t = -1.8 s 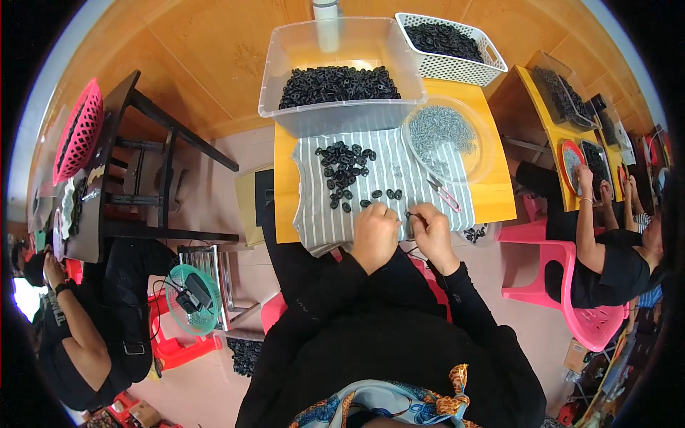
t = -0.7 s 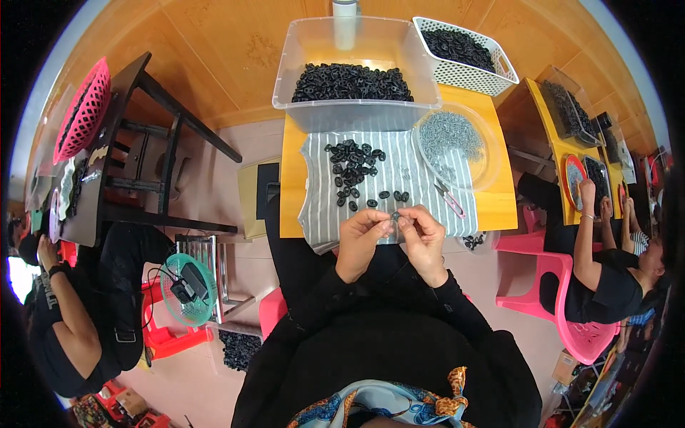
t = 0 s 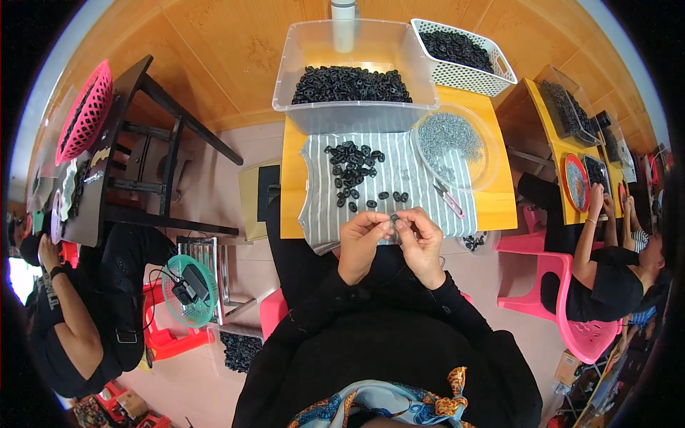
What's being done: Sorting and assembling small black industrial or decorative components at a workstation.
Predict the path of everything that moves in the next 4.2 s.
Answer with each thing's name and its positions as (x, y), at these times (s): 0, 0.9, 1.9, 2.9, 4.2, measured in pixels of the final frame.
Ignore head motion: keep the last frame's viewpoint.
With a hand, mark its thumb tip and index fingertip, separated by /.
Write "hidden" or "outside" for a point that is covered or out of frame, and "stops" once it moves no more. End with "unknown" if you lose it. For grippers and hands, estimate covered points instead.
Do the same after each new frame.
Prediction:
black oval plastic buckle piece: (393, 218) (391, 220) (363, 227) (376, 230) (368, 222)
black oval plastic ring piece: (371, 203) (371, 203) (380, 213) (381, 224) (398, 217)
left hand: (386, 224)/(387, 218) (387, 228)/(388, 217) (358, 229)/(358, 213) (374, 238)/(378, 220) (368, 235)/(368, 226)
right hand: (399, 223)/(398, 216) (395, 223)/(393, 217) (384, 215)/(382, 210) (387, 219)/(383, 218) (403, 215)/(401, 215)

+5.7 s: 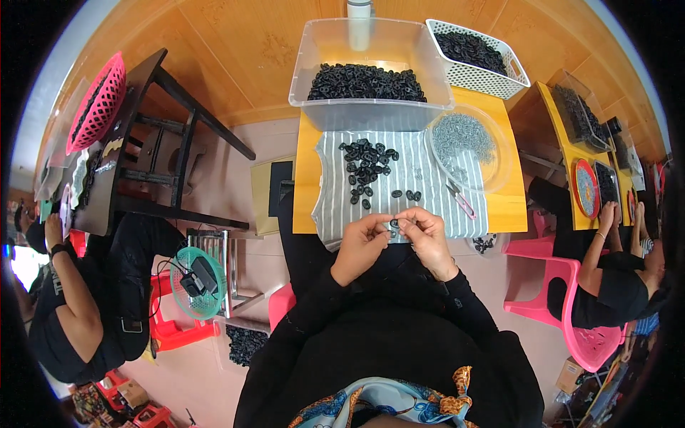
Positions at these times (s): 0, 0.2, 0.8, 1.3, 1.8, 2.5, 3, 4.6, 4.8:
black oval plastic buckle piece: (396, 194) (396, 194) (396, 194) (396, 194) (396, 194) (396, 194) (396, 194) hidden (383, 218)
left hand: (388, 236)/(393, 219) (388, 234)/(394, 220) (390, 231)/(394, 220) (389, 232)/(392, 218) (391, 236)/(395, 225) (362, 236)/(367, 224) (310, 342)/(311, 341) (308, 332)/(306, 331) (354, 274)/(353, 274)
right hand: (401, 221)/(396, 219) (401, 222)/(396, 220) (399, 223)/(395, 224) (398, 233)/(395, 218) (403, 235)/(399, 224) (469, 89)/(467, 83) (425, 217)/(424, 212) (405, 205)/(403, 198) (395, 219)/(394, 213)

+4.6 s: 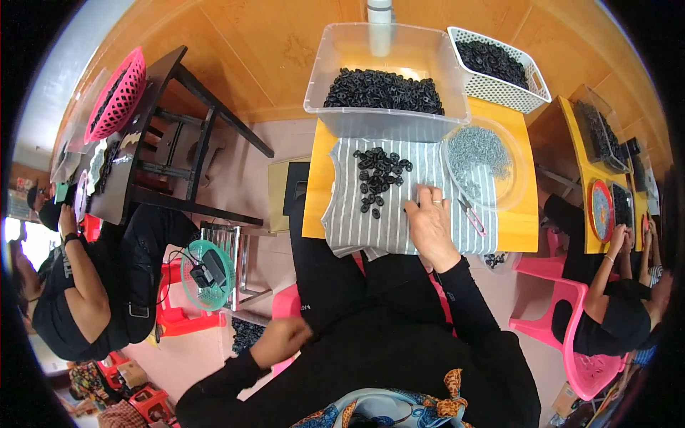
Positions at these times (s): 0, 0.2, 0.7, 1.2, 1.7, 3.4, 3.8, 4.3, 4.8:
left hand: (309, 332)/(307, 331) (358, 282)/(358, 282) (371, 241)/(374, 243) (365, 210)/(363, 209) (370, 201)/(369, 198) (410, 216)/(409, 219) (412, 216)/(413, 221) (411, 214)/(413, 222) (407, 210)/(404, 210)
right hand: (416, 217)/(415, 210) (404, 230)/(404, 224) (439, 198)/(441, 197) (436, 196)/(437, 193) (418, 224)/(419, 218) (416, 219)/(415, 222) (418, 217)/(417, 219) (418, 218)/(417, 220) (428, 226)/(428, 223)

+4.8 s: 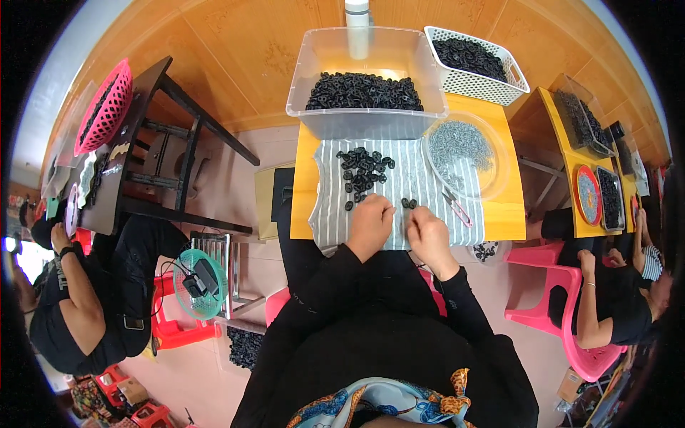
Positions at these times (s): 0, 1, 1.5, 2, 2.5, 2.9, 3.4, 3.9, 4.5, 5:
black oval plastic buckle piece: (378, 222) (378, 222) (386, 222) (387, 221) (387, 223) (386, 224) (376, 222) (364, 226) (364, 227) (376, 237)
black oval plastic ring piece: (359, 210) (359, 210) (359, 210) (359, 210) (359, 210) (359, 210) (369, 219) (378, 226) (373, 218) (383, 221)
left hand: (390, 207)/(388, 206) (382, 208)/(384, 202) (384, 224)/(386, 221) (384, 225)/(388, 216) (382, 227)/(387, 218) (383, 228)/(388, 220) (369, 222)/(371, 219) (359, 226)/(364, 219) (360, 227)/(363, 221) (372, 237)/(375, 220)
right hand: (412, 221)/(412, 217) (403, 227)/(405, 226) (394, 214)/(394, 215) (397, 217)/(396, 217) (394, 221)/(393, 224) (393, 223)/(392, 229) (409, 224)/(407, 220) (382, 230)/(384, 224) (381, 225)/(378, 221) (390, 220)/(388, 218)

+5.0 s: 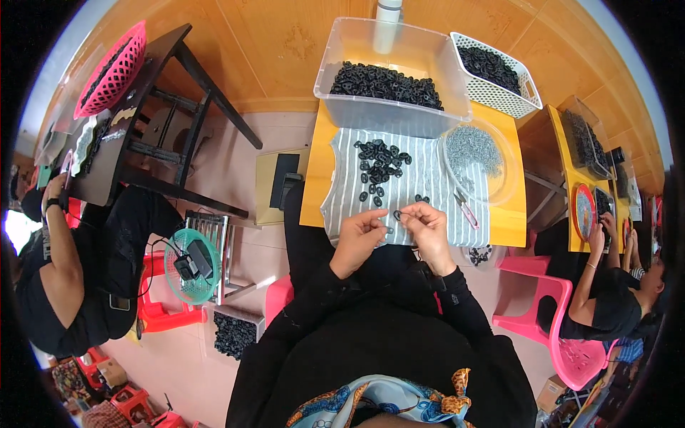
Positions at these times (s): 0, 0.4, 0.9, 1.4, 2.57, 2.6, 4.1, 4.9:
black oval plastic buckle piece: (418, 198) (418, 198) (418, 198) (418, 198) (418, 198) (418, 198) (418, 199) (391, 218)
right hand: (403, 215)/(402, 213) (400, 220)/(398, 218) (400, 219)/(398, 218) (398, 220)/(395, 221) (401, 231)/(398, 221) (402, 231)/(399, 221) (425, 203)/(424, 195) (415, 213)/(412, 208)

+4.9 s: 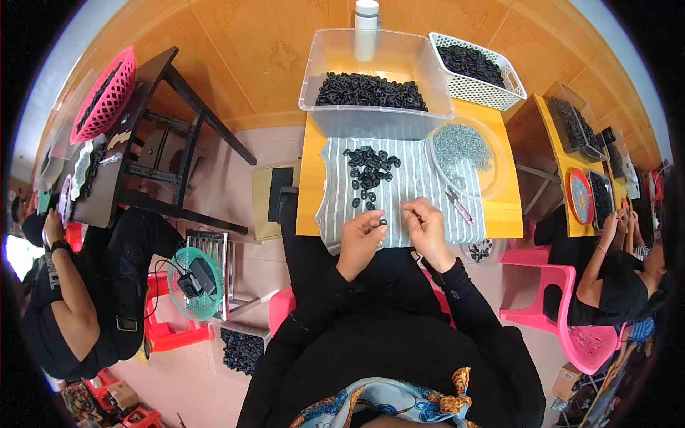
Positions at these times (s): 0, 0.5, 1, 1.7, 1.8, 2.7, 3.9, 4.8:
black oval plastic buckle piece: (383, 221) (385, 218) (385, 218) (385, 218) (385, 218) (385, 218) (391, 224) (367, 232)
left hand: (384, 229)/(385, 216) (376, 221)/(379, 212) (377, 188)/(386, 176) (382, 190)/(387, 184) (380, 188)/(379, 182) (383, 220)/(383, 210) (388, 228)/(388, 210) (363, 235)/(364, 221)
right hand: (407, 214)/(404, 210) (406, 217)/(405, 216) (404, 219)/(404, 215) (402, 221)/(400, 217) (399, 221)/(399, 218) (400, 215)/(395, 212) (398, 226)/(395, 212) (388, 225)/(390, 220)

